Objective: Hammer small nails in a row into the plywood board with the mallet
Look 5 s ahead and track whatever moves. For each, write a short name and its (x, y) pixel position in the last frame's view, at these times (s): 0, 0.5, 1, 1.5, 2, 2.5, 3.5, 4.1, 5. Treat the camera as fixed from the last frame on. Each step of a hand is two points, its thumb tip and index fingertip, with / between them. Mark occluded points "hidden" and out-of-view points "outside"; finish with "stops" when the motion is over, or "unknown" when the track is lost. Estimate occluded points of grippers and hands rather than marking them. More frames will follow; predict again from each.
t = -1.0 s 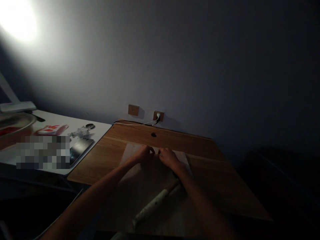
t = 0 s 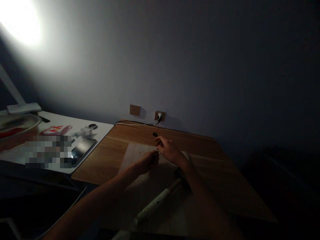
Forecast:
rubber mallet with pale handle: (167, 191) (167, 191) (167, 191) (167, 191) (167, 191) (167, 191) (172, 200) (197, 196) (197, 195)
plywood board: (154, 181) (154, 181) (155, 181) (134, 170) (127, 167) (147, 174) (160, 186) stops
bunch of small nails: (149, 155) (139, 159) (124, 164) (124, 164) (124, 164) (124, 164) hidden hidden hidden
right hand: (158, 146)/(154, 143) (187, 169)/(183, 165) (197, 200)/(195, 191) (166, 188)/(165, 181) (159, 188)/(157, 179) (184, 192)/(183, 185) (170, 197)/(165, 195) (194, 197)/(198, 182) (195, 194)/(192, 188)

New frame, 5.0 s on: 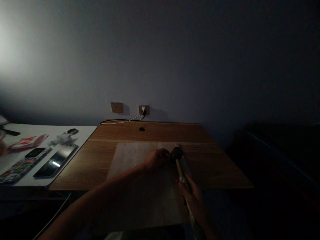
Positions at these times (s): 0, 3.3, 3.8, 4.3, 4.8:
rubber mallet with pale handle: (182, 181) hidden (171, 171) (168, 171) (169, 174)
small nail: (169, 155) (166, 147) stops
left hand: (165, 158)/(169, 155) (168, 152)/(171, 146) stops

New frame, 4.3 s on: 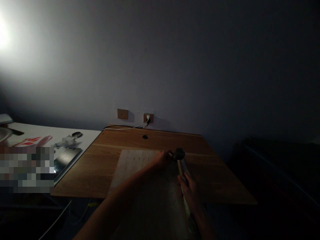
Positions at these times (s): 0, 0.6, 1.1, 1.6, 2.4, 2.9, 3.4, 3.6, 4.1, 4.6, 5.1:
rubber mallet with pale handle: (183, 178) (183, 179) (190, 182) (188, 182) (187, 182) (187, 181) (180, 178) (177, 177) (177, 177) (183, 187) (183, 187)
left hand: (170, 161)/(173, 155) (171, 161)/(174, 156) (167, 169)/(170, 165) (163, 175)/(165, 175) (163, 160)/(167, 158) (162, 160)/(166, 159) (163, 160)/(167, 154) (163, 160)/(167, 153) (163, 160)/(167, 154) (157, 175)/(159, 174) (154, 158)/(159, 157)

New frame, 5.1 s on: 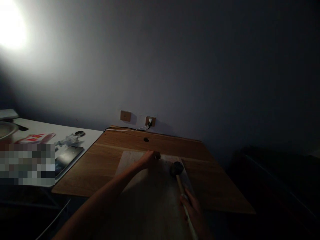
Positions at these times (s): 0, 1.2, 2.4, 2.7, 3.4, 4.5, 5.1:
rubber mallet with pale handle: (182, 192) (175, 181) (179, 190) (178, 191) (179, 191) (168, 180) (177, 189)
left hand: (154, 160)/(159, 160) (158, 164)/(163, 158) (154, 170)/(160, 170) (150, 162)/(153, 162) (151, 162)/(154, 162) (153, 162)/(157, 153) (161, 176)/(164, 175)
right hand: (181, 193)/(180, 187) (171, 180)/(169, 178) (177, 190)/(177, 185) (178, 190)/(177, 186) (178, 192)/(177, 185) (164, 179)/(162, 173) (175, 190)/(175, 184)

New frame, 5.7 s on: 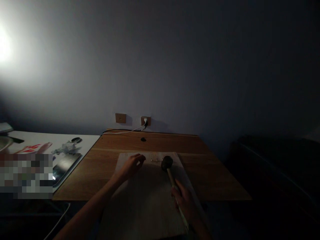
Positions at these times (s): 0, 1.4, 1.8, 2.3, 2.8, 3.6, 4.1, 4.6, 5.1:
rubber mallet with pale handle: (174, 187) (166, 180) (158, 177) (159, 176) (178, 186) (177, 186) (170, 182) (153, 175) (161, 177)
left hand: (142, 162)/(146, 163) (144, 161)/(148, 157) (145, 160)/(148, 155) (144, 161)/(148, 154) (163, 178)/(165, 180) (139, 161)/(143, 160) (139, 162)/(143, 161) (140, 161)/(144, 153) (141, 162)/(143, 154)
right hand: (172, 187)/(172, 180) (162, 179)/(160, 179) (154, 176)/(151, 173) (156, 176)/(154, 172) (175, 187)/(172, 180) (176, 187)/(175, 180) (167, 183)/(166, 177) (149, 174)/(148, 169) (158, 178)/(157, 170)

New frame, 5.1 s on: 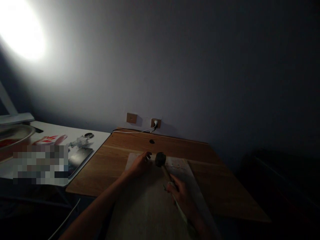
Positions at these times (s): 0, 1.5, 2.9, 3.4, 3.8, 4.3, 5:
rubber mallet with pale handle: (170, 182) (166, 183) (178, 191) (178, 191) (173, 190) (155, 176) (170, 193)
left hand: (149, 164)/(152, 156) (143, 164)/(148, 157) (166, 190)/(167, 191) (138, 163)/(142, 162) (138, 164)/(142, 163) (139, 164)/(143, 156) (138, 164)/(142, 156)
right hand: (168, 183)/(166, 175) (163, 184)/(162, 176) (176, 193)/(175, 186) (176, 194)/(177, 187) (169, 191)/(170, 184) (150, 176)/(149, 170) (169, 192)/(169, 191)

